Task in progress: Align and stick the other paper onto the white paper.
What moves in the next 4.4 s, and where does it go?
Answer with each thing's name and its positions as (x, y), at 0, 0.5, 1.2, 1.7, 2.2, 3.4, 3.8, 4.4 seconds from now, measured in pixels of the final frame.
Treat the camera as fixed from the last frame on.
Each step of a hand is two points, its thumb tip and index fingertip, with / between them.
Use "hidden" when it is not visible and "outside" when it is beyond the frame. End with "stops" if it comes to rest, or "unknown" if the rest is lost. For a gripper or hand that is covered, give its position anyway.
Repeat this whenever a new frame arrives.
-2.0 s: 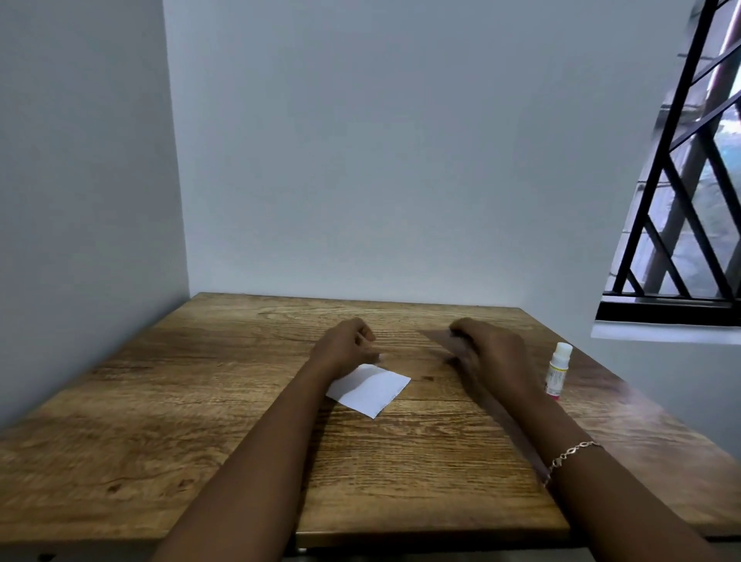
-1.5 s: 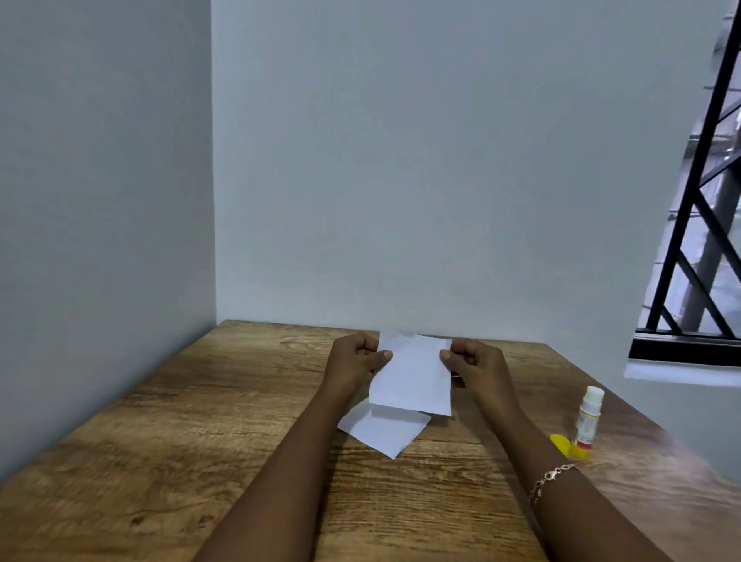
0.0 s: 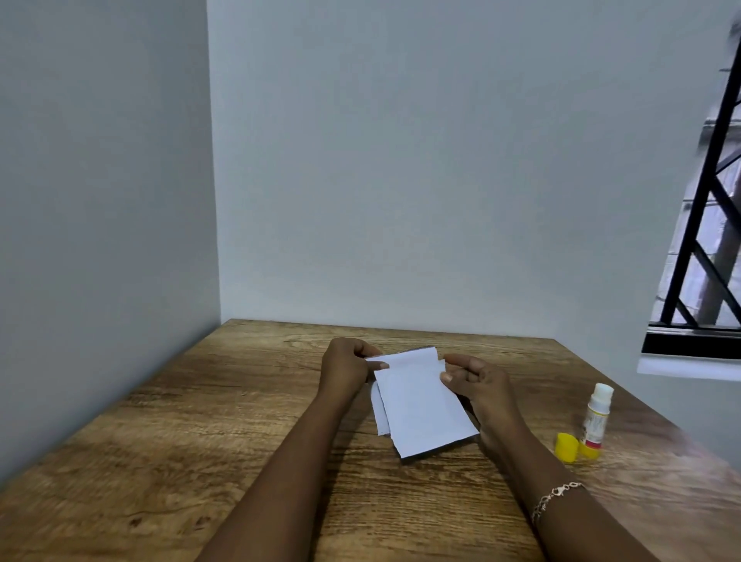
white paper piece: (397, 362) (382, 379) (385, 386) (385, 392) (386, 395) (390, 391) hidden hidden
white paper piece: (423, 408) (426, 399) (424, 384) (425, 385) (426, 385) (430, 381) (426, 382) (401, 371)
left hand: (385, 367)/(383, 363) (385, 365)/(387, 360) (386, 365)/(397, 357) (388, 366)/(402, 358) (387, 365)/(403, 358) (404, 337)/(410, 329) (402, 342)/(406, 338) (385, 327)/(390, 326)
right hand: (439, 377)/(440, 358) (446, 373)/(450, 362) (450, 364)/(453, 355) (450, 363)/(452, 354) (450, 364)/(453, 356) (453, 361)/(454, 356) (452, 361)/(453, 358) (427, 342)/(421, 333)

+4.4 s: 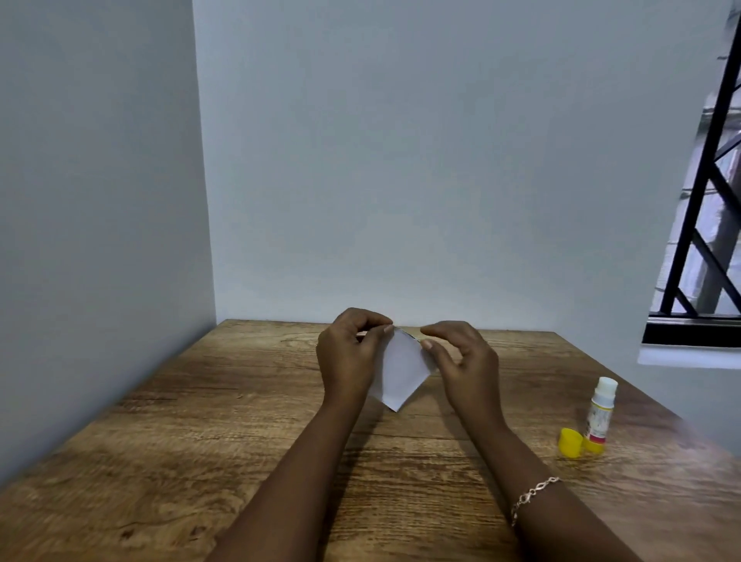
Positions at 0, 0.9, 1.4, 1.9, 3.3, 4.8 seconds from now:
white paper piece: (401, 369) (395, 365) (397, 361) (405, 383) (414, 387) (422, 384)
left hand: (383, 324)/(388, 324) (385, 322)/(394, 327) (371, 314)/(372, 319) (419, 331)/(419, 330) (424, 342)/(420, 344) (427, 344)/(422, 349)
right hand: (426, 338)/(420, 329) (423, 343)/(419, 346) (432, 345)/(433, 349) (420, 347)/(415, 349) (425, 354)/(424, 358) (426, 354)/(421, 357)

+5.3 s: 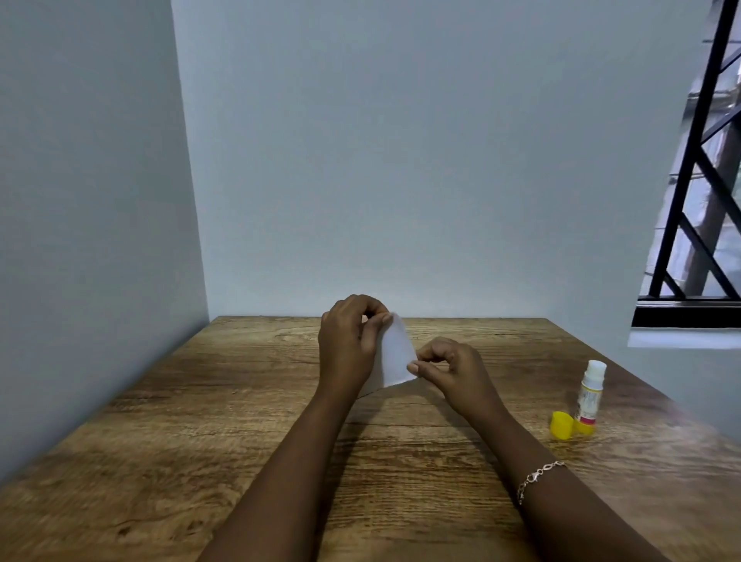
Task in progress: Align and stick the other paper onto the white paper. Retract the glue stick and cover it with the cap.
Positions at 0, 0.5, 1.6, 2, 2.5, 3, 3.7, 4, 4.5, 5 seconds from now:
white paper piece: (393, 356) (395, 365) (373, 390) (361, 391) stops
glue stick: (589, 396) (589, 396) (589, 396) (589, 396) (589, 396) (591, 394) (418, 367) (429, 352) stops
left hand: (386, 310)/(386, 319) (378, 313)/(372, 319) (368, 387)/(352, 371) (375, 386)/(354, 362) (437, 388)/(421, 350) (444, 392)/(427, 356) (427, 366)/(429, 354) (434, 347)/(438, 345) (432, 340)/(440, 335) (431, 344)/(433, 338)
right hand: (407, 365)/(412, 368) (425, 347)/(427, 350) (381, 395)/(393, 400) (396, 402)/(406, 372) (601, 431)/(601, 415) (570, 406)/(578, 399) (414, 387)/(402, 369) (427, 383)/(414, 361) (421, 378)/(415, 356) (420, 382)/(410, 357)

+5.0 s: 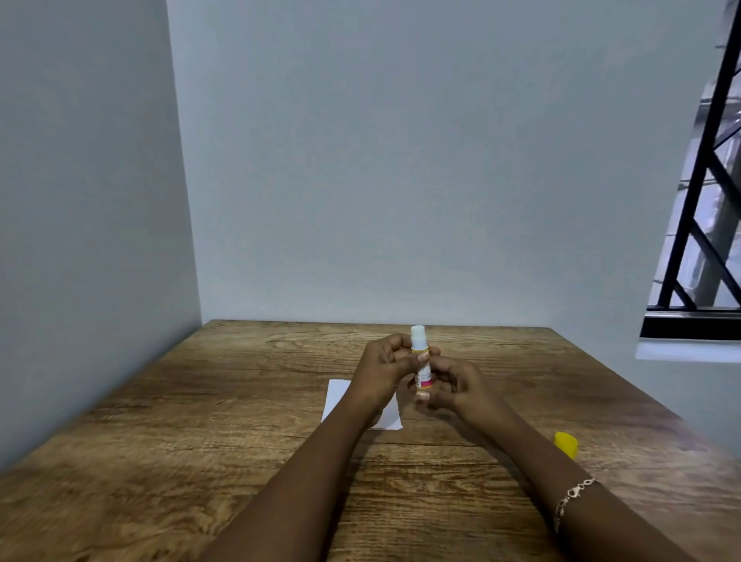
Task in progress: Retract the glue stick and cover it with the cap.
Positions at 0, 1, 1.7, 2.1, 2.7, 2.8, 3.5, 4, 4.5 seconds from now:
glue stick: (421, 360) (417, 362) (422, 369) (421, 371) (422, 372) (421, 372) (425, 377) stops
left hand: (426, 356)/(428, 349) (422, 359)/(425, 351) (427, 368)/(422, 360) (426, 367)/(424, 357) (427, 370)/(424, 357) (426, 367)/(423, 358) (431, 376)/(424, 363) stops
right hand: (412, 396)/(403, 370) (413, 396)/(401, 375) (408, 410)/(404, 382) (412, 409)/(405, 385) (408, 413)/(408, 387) (406, 411)/(403, 388) (419, 412)/(407, 395) stops

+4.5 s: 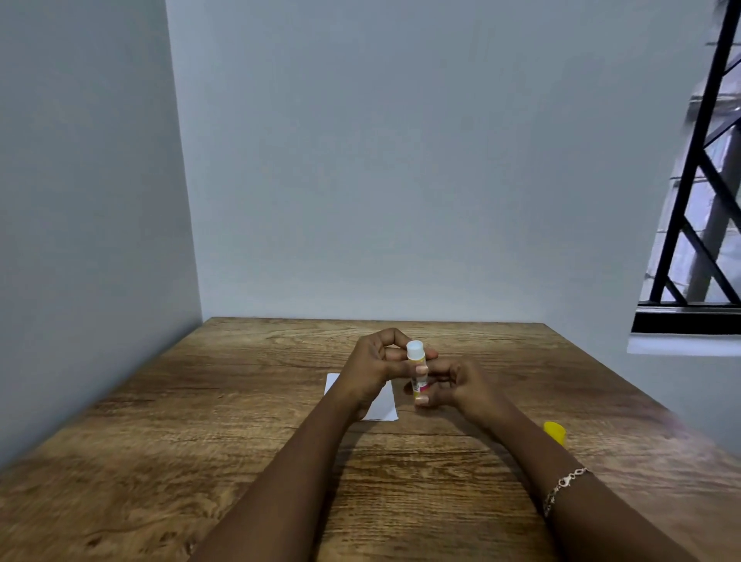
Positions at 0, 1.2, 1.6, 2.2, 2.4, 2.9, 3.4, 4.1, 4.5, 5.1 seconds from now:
yellow glue cap: (555, 432) (555, 432) (555, 432) (555, 432) (555, 432) (555, 432) (555, 432) (553, 439) (522, 376) (443, 361)
right hand: (416, 404)/(402, 382) (409, 399)/(400, 378) (413, 407)/(403, 379) (418, 397)/(402, 388) (417, 405)/(401, 385) (415, 405)/(402, 385) (408, 407)/(410, 387) (546, 449)/(535, 418) (507, 381)/(496, 362) (444, 369)/(434, 353)

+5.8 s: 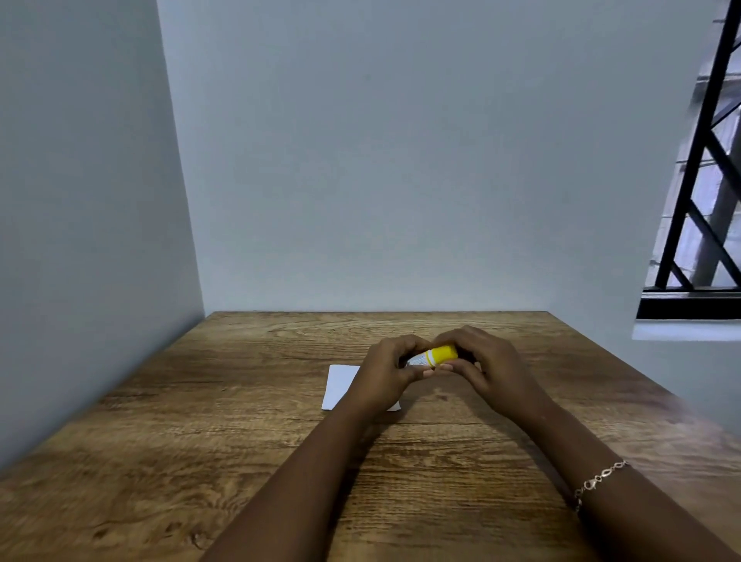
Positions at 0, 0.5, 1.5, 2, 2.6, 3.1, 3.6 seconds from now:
glue stick: (418, 360) (418, 365) (423, 363) (419, 376) (425, 366) (447, 362) (442, 376)
yellow glue cap: (443, 353) (442, 358) (445, 359) (440, 373) (440, 365) (464, 337) (446, 350)
left hand: (432, 366)/(436, 350) (431, 371)/(434, 354) (427, 366)/(435, 356) (424, 379)/(431, 386) (433, 374)/(438, 352) (424, 375)/(413, 331) (408, 383)/(384, 353)
right hand: (439, 359)/(429, 343) (439, 363)/(432, 348) (439, 355)/(437, 353) (434, 375)/(447, 377) (437, 344)/(453, 391) (438, 343)/(451, 357) (427, 362)/(454, 366)

